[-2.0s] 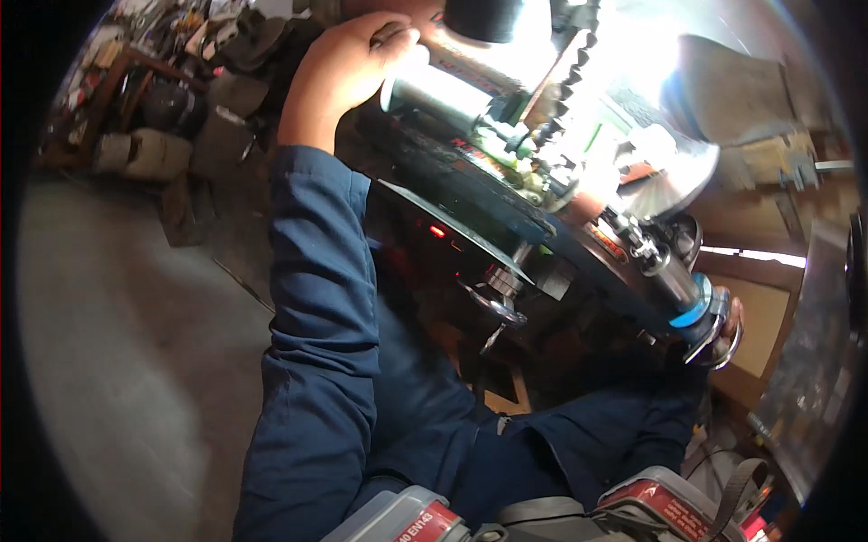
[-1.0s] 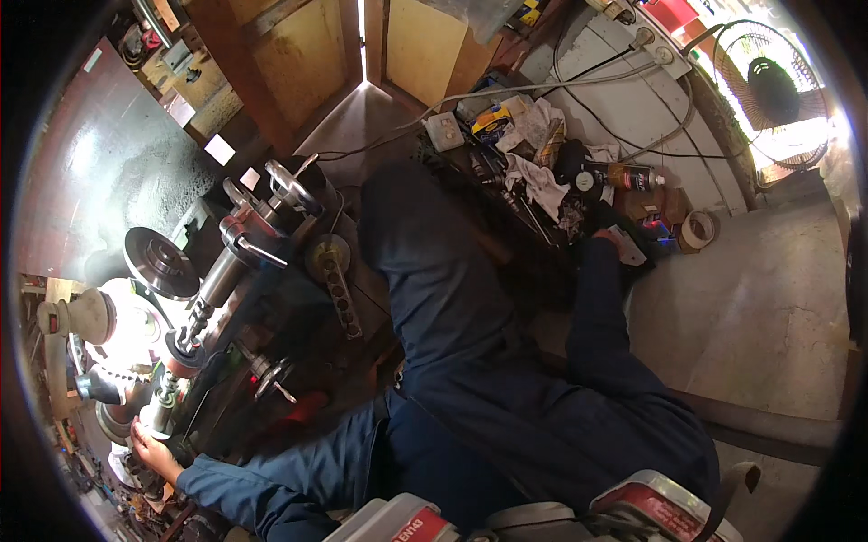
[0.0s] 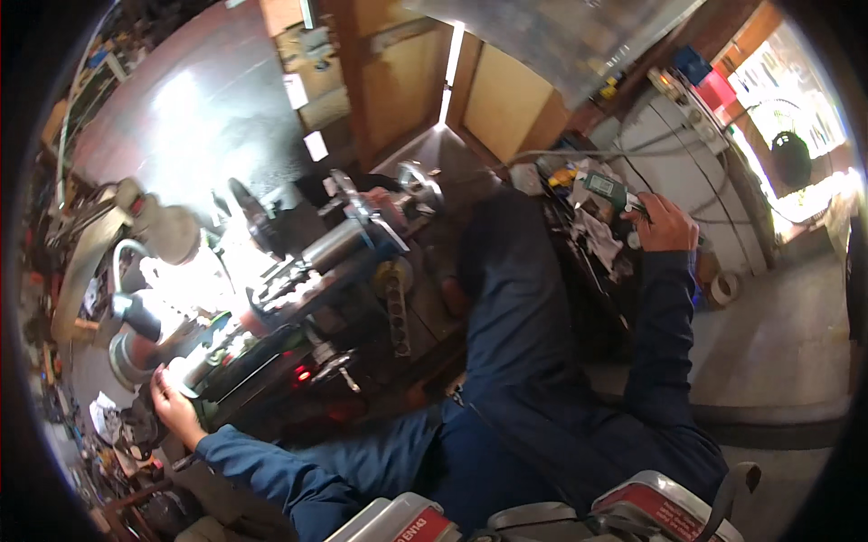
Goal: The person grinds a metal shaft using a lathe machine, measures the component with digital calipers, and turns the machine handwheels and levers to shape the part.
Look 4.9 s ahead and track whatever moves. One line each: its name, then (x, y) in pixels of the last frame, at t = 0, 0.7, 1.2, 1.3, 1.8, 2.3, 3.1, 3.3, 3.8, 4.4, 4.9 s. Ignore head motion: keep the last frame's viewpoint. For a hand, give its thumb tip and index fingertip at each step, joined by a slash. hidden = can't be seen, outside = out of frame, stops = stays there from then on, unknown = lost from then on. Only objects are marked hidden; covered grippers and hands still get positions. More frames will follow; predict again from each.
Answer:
green digital caliper: (608, 191) (410, 216) (412, 143) (458, 134) (498, 148) (338, 245) (265, 361) (260, 362) (263, 359) (260, 352) (257, 350)
right hand: (629, 213)/(643, 196) (417, 252)/(437, 219) (411, 189)/(422, 167) (443, 159)/(460, 141) (484, 179)/(510, 177) (346, 290)/(348, 259) (277, 392)/(279, 391) (273, 387)/(272, 391) (275, 382)/(277, 391) (276, 372)/(281, 402) (276, 365)/(283, 405)

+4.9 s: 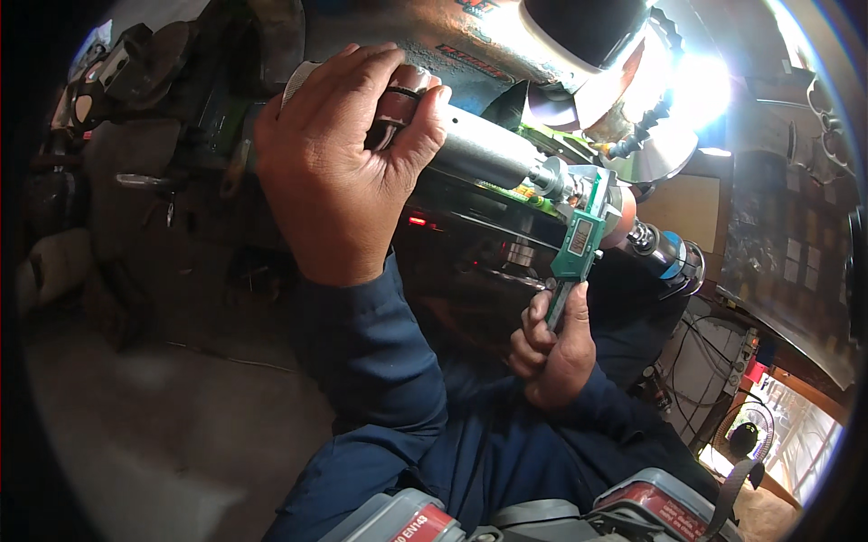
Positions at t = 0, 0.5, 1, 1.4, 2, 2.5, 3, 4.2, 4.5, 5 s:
green digital caliper: (580, 240) (580, 239) (584, 238) (586, 238) (585, 238) (594, 253) (720, 352) (601, 411) (613, 409) (654, 401)
left hand: (437, 93)/(403, 57) (426, 93)/(395, 50) (431, 94)/(399, 53) (428, 94)/(401, 53) (427, 96)/(400, 56) (422, 103)/(395, 62) (371, 70)/(342, 44) (329, 18)/outside (368, 18)/(339, 31) (369, 18)/(340, 33)
right hand: (591, 282)/(538, 313) (596, 280)/(544, 318) (598, 279)/(547, 320) (597, 281)/(548, 320) (597, 281)/(550, 321) (594, 303)/(545, 332) (692, 368)/(697, 362) (597, 397)/(593, 405) (635, 374)/(632, 380) (510, 285)/(484, 245)

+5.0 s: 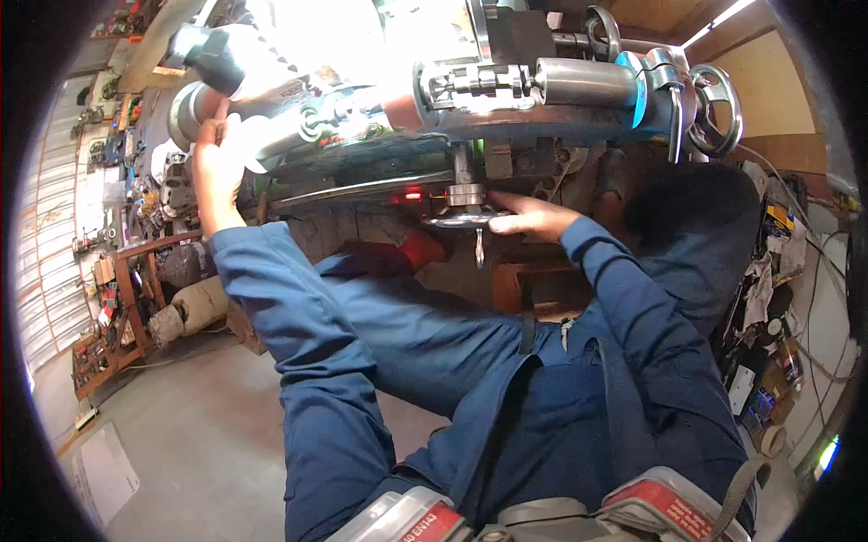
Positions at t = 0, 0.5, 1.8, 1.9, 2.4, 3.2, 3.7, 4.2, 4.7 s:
chrome spoked handwheel: (713, 111) (713, 111) (713, 111) (713, 111) (713, 111) (708, 102) (707, 103) (706, 103) (703, 91)
metal camshaft: (414, 100) (414, 100) (414, 100) (414, 100) (414, 100) (429, 91) (428, 92) (423, 91) (414, 85)
left hand: (232, 119)/(233, 132) (232, 118)/(236, 126) (238, 115)/(240, 128) (238, 114)/(239, 127) (246, 114)/(239, 114) (246, 102)/(243, 107) (248, 103)/(240, 102) (263, 92)/(252, 96) (309, 44)/(278, 39)
right hand: (497, 229)/(489, 198) (476, 231)/(459, 198) (456, 230)/(453, 201) (456, 229)/(454, 201) (692, 119)/(675, 127) (688, 117)/(712, 82) (681, 120)/(706, 86) (700, 136)/(720, 115) (721, 99)/(728, 69)

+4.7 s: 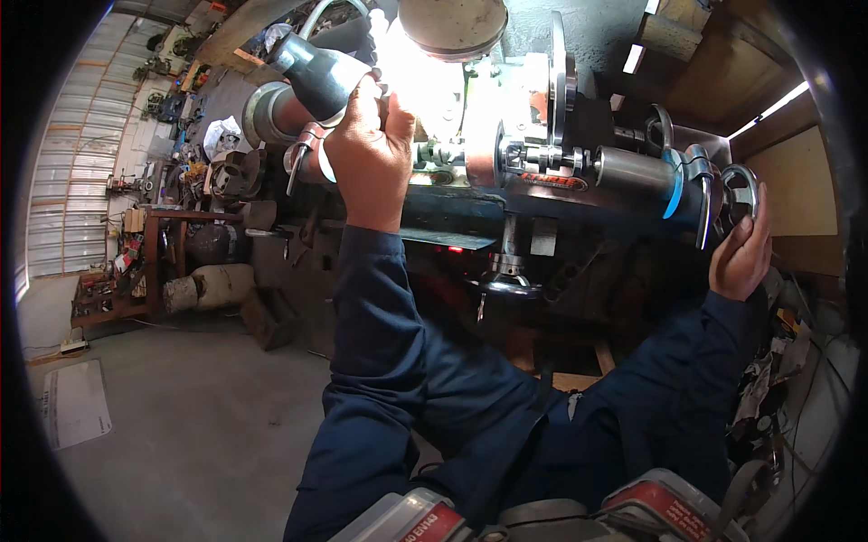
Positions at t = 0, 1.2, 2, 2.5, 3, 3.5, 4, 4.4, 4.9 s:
metal camshaft: (488, 157) (496, 156) (532, 152) (538, 150) (526, 151) (511, 155) (501, 159) (498, 163) (489, 168)
black segmented coolant hose: (381, 81) (395, 78) (432, 75) (429, 74) (404, 83) (389, 91) stops
left hand: (405, 94)/(376, 78) (406, 107)/(388, 113) (325, 128)/(312, 126) (443, 125)/(416, 124) (430, 118)/(413, 124) (319, 134)/(311, 139) stops
right hand: (751, 215)/(763, 184) (749, 177)/(747, 158) (714, 151)/(728, 171) (723, 149)/(732, 169) (744, 154)/(741, 158) (754, 187)/(755, 166) (744, 230)/(756, 213) (736, 230)/(732, 212) (705, 176)/(716, 162)

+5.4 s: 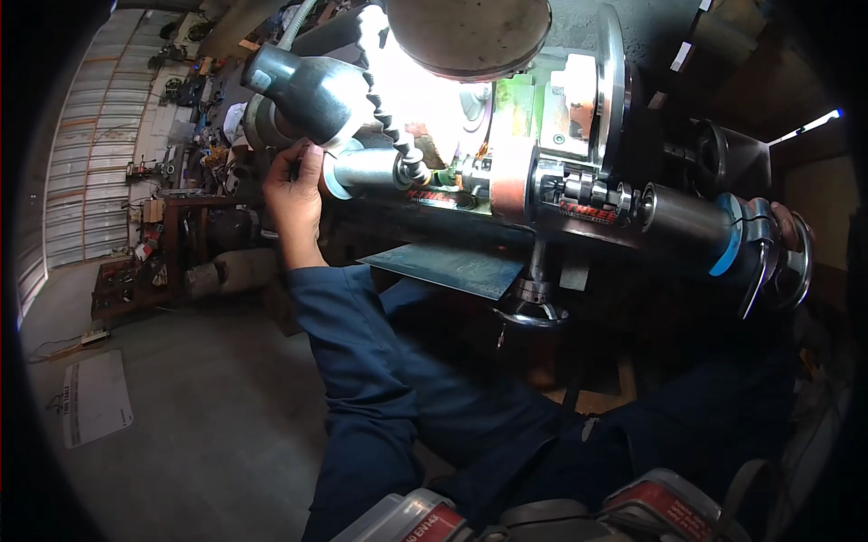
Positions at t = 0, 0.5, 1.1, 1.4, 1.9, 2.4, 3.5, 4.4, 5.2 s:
metal camshaft: (517, 182) (499, 181) (506, 183) (503, 183) (529, 178) (541, 179) (536, 168) (546, 171) (522, 174)
right hand: (762, 226)/(781, 224) (751, 280)/(769, 263) (808, 262)/(812, 228) (802, 226)/(797, 206) (780, 199)/(777, 208) (794, 212)/(787, 210) (775, 290)/(792, 279) (773, 222)/(779, 203) (768, 285)/(791, 272)

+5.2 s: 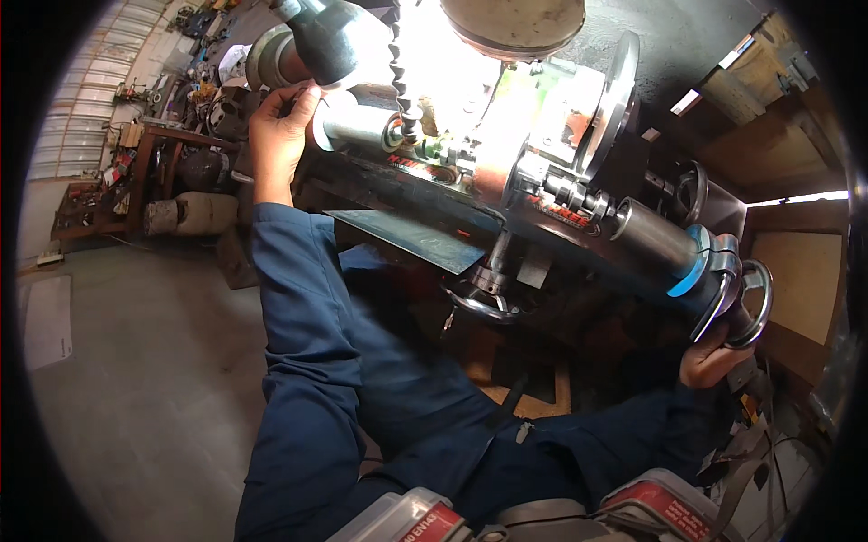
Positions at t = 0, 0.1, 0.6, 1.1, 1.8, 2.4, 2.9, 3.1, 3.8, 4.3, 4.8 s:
metal camshaft: (500, 169) (498, 169) (496, 171) (490, 171) (485, 171) (479, 168) (488, 171) (490, 172) (502, 168) (513, 163) (520, 166)
right hand: (721, 323)/(745, 316) (731, 324)/(756, 319) (759, 300)/(770, 291) (748, 315)/(767, 305) (763, 286)/(765, 273) (746, 254)/(740, 257) (762, 268)/(758, 256) (765, 283)/(765, 260) (750, 323)/(773, 301) (723, 337)/(733, 313) (724, 293)/(737, 278)

